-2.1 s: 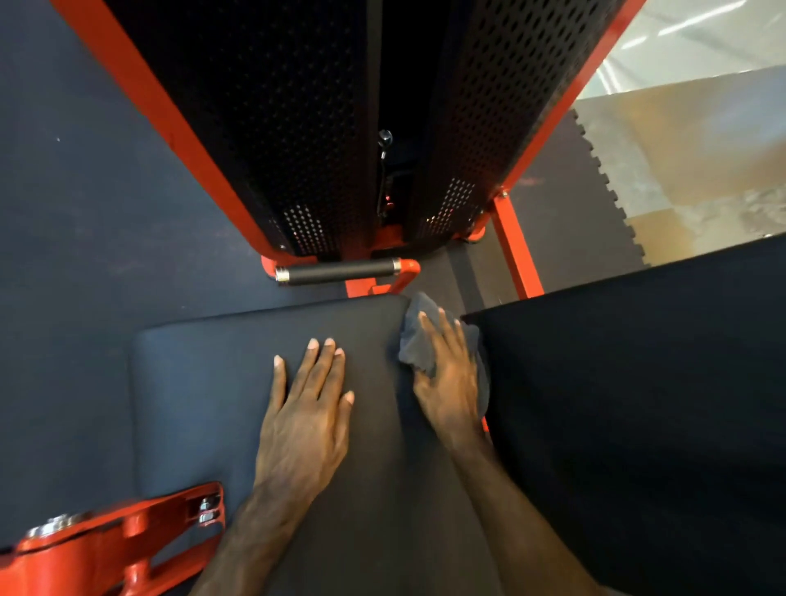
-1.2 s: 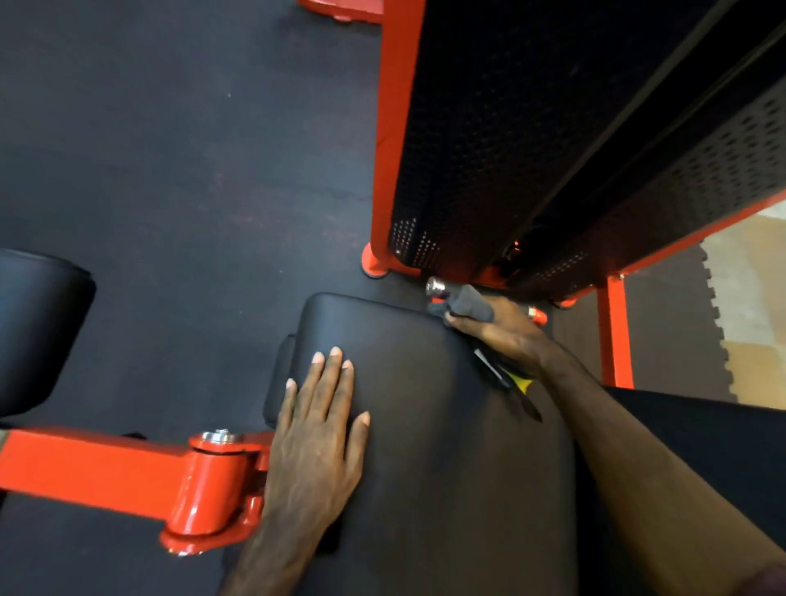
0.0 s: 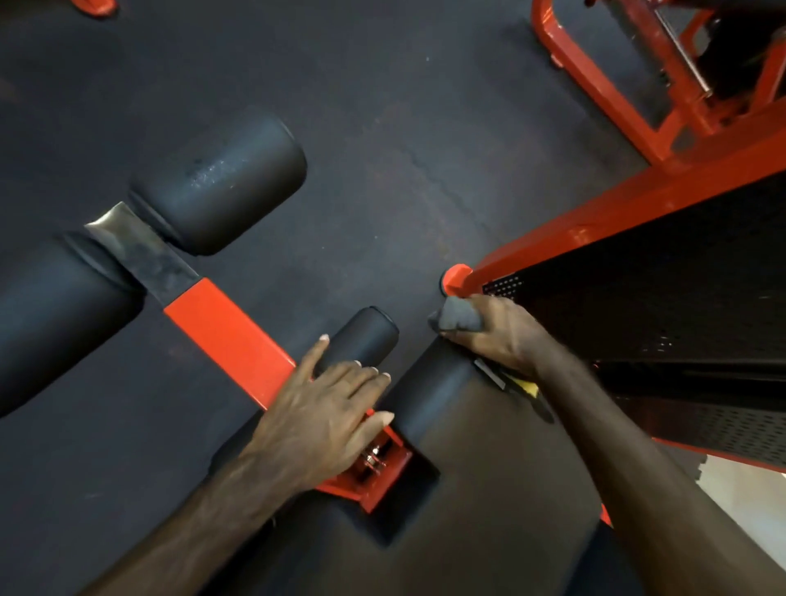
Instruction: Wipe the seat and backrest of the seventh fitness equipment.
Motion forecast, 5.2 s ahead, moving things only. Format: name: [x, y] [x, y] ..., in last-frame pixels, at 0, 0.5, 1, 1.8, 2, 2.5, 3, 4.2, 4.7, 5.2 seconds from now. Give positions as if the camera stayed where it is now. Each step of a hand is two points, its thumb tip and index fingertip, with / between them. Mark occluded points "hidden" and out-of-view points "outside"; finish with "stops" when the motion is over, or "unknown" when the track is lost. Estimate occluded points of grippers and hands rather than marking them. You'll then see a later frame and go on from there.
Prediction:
gray cleaning cloth with green trim: [479, 332] [439, 356] [439, 373] [592, 460] [617, 521] outside outside outside outside outside
left hand: [384, 409]/[375, 371] [362, 384]/[351, 351] [357, 382]/[351, 355] [541, 451]/[539, 424] [584, 507]/[579, 478] outside/[578, 567] outside outside outside [345, 590]/outside
right hand: [446, 337]/[455, 327] [396, 395]/[401, 367] [401, 442]/[387, 395] [587, 450]/[592, 450] [618, 501]/[612, 503] outside outside outside outside outside

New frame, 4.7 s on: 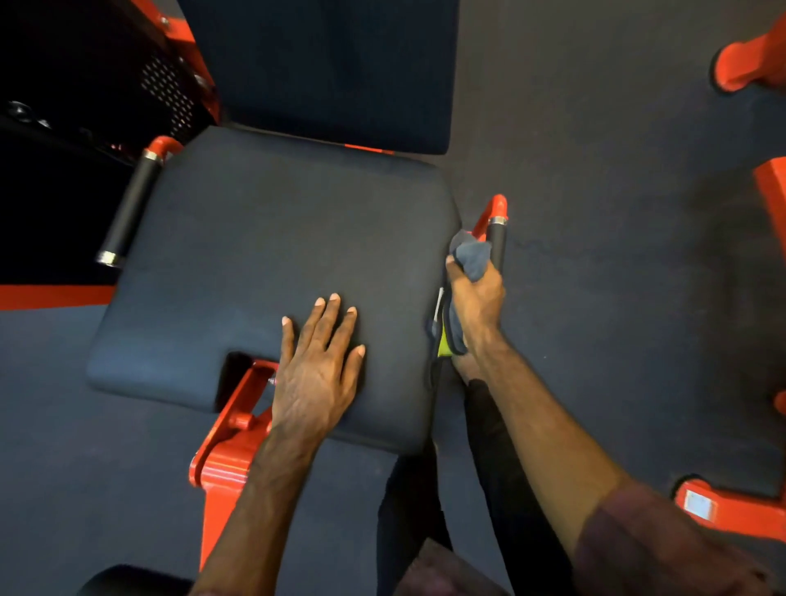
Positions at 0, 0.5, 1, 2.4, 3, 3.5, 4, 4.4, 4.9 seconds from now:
gray cleaning cloth with green trim: [461, 285] [451, 366] [430, 464] [346, 415] [347, 429] [325, 395] hidden hidden hidden
left hand: [354, 345]/[344, 309] [323, 400]/[322, 357] [300, 434]/[296, 398] [244, 474]/[238, 437] [249, 471]/[240, 440] [228, 469]/[224, 427] [188, 1]/outside outside outside
right hand: [448, 256]/[464, 257] [431, 357]/[439, 357] [421, 431]/[430, 431] [366, 454]/[326, 448] [347, 463]/[313, 430] [337, 403]/[298, 375] unknown

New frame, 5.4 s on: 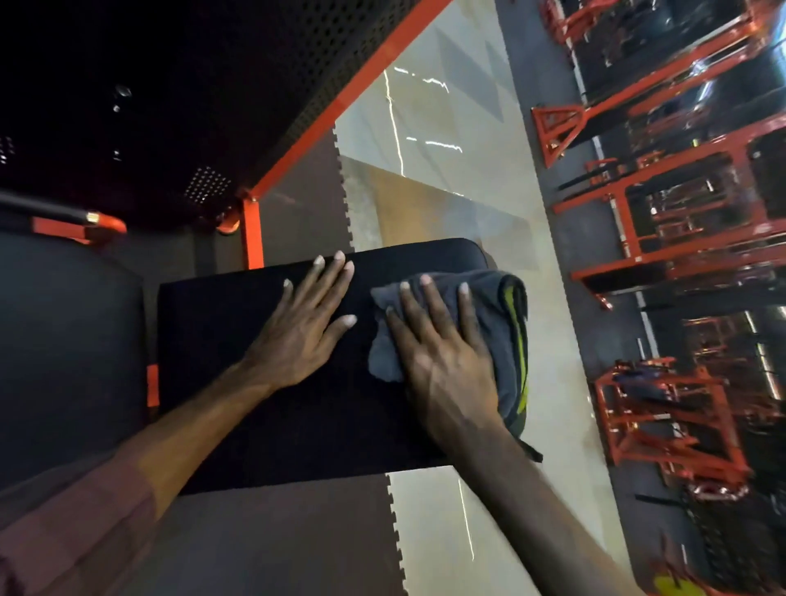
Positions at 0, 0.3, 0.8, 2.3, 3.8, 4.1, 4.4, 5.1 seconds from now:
gray cleaning cloth with green trim: [452, 342] [456, 402] [457, 380] [386, 445] [343, 347] [367, 325] [324, 334] [312, 447]
left hand: [352, 315]/[346, 264] [350, 316]/[346, 264] [352, 318]/[350, 269] [312, 329]/[326, 276] [263, 310]/[280, 270] [258, 311]/[273, 272] [257, 311]/[270, 275] [251, 310]/[265, 274]
right hand: [409, 349]/[402, 297] [411, 410]/[406, 355] [397, 400]/[402, 346] [340, 435]/[367, 384] [298, 348]/[324, 297] [324, 342]/[348, 291] [288, 343]/[298, 293] [273, 425]/[297, 387]

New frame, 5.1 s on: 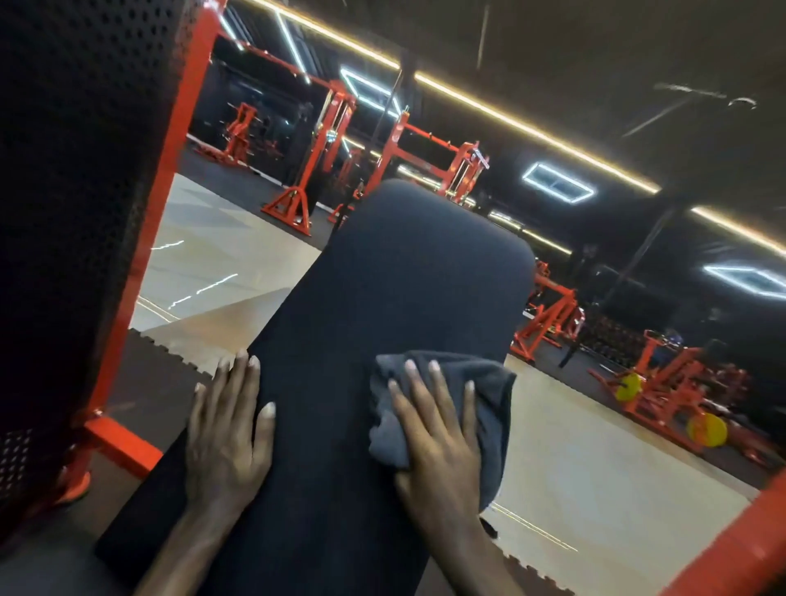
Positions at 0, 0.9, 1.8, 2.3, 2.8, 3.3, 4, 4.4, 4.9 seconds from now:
gray cleaning cloth with green trim: [443, 418] [409, 504] [355, 482] [310, 413] [303, 394] [326, 438] [374, 508] [316, 450] [269, 448]
left hand: [264, 406]/[246, 363] [257, 414]/[241, 370] [235, 445]/[206, 403] [224, 441]/[201, 401] [224, 442]/[204, 402] [224, 441]/[206, 401] [203, 479]/[168, 441] [192, 481]/[168, 439] [160, 481]/[162, 443]
right hand: [393, 458]/[382, 391] [373, 535]/[362, 464] [321, 510]/[296, 443] [275, 454]/[254, 398] [266, 430]/[249, 372] [303, 477]/[276, 423] [336, 572]/[317, 498] [288, 508]/[266, 442] [239, 496]/[218, 435]

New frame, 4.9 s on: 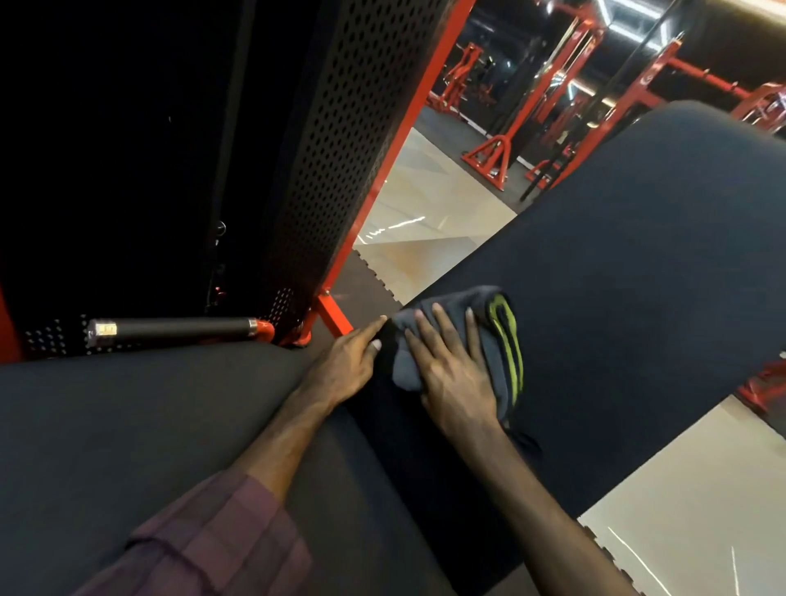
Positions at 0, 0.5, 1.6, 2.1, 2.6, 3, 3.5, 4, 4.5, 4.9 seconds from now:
gray cleaning cloth with green trim: [459, 349] [489, 453] [490, 531] [467, 472] [439, 408] [380, 348] [415, 306] [590, 180] [719, 120] outside
left hand: [374, 343]/[379, 317] [390, 351]/[382, 315] [347, 408]/[341, 377] [340, 400]/[334, 370] [335, 395]/[325, 364] [333, 394]/[319, 364] [333, 388]/[323, 348] [464, 338]/[472, 270] [641, 248]/[655, 167] [656, 293]/[669, 213]
right hand: [429, 375]/[422, 324] [452, 476]/[435, 421] [458, 581]/[450, 570] [430, 510]/[411, 482] [405, 453]/[390, 434] [350, 390]/[343, 366] [383, 332]/[386, 318] [536, 209]/[536, 194] [652, 119]/[665, 110] outside

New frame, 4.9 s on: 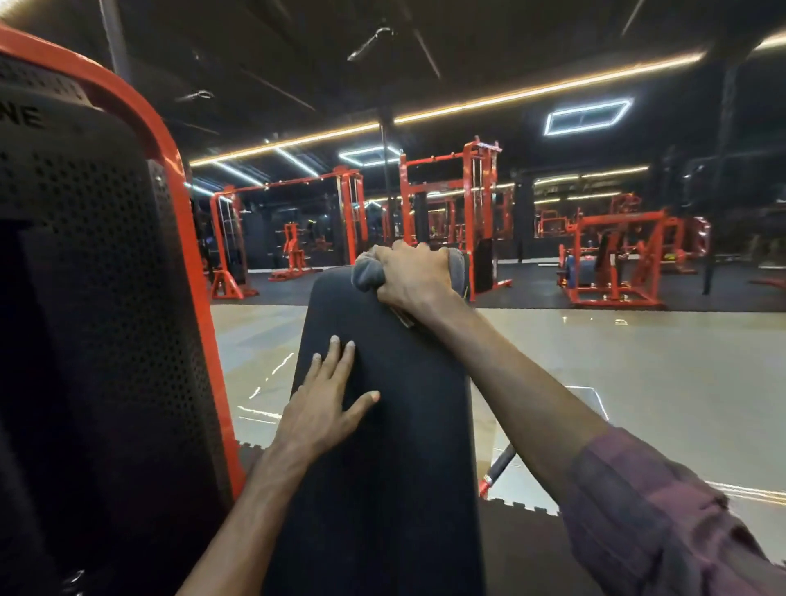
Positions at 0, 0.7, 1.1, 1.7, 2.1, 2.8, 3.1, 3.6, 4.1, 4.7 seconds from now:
gray cleaning cloth with green trim: [411, 272] [460, 452] outside outside outside outside outside outside hidden hidden
left hand: [377, 391]/[352, 339] [415, 490]/[392, 432] outside/[403, 551] outside outside outside outside outside unknown
right hand: [389, 288]/[384, 259] [440, 476]/[476, 424] outside/[501, 585] outside outside outside outside outside unknown

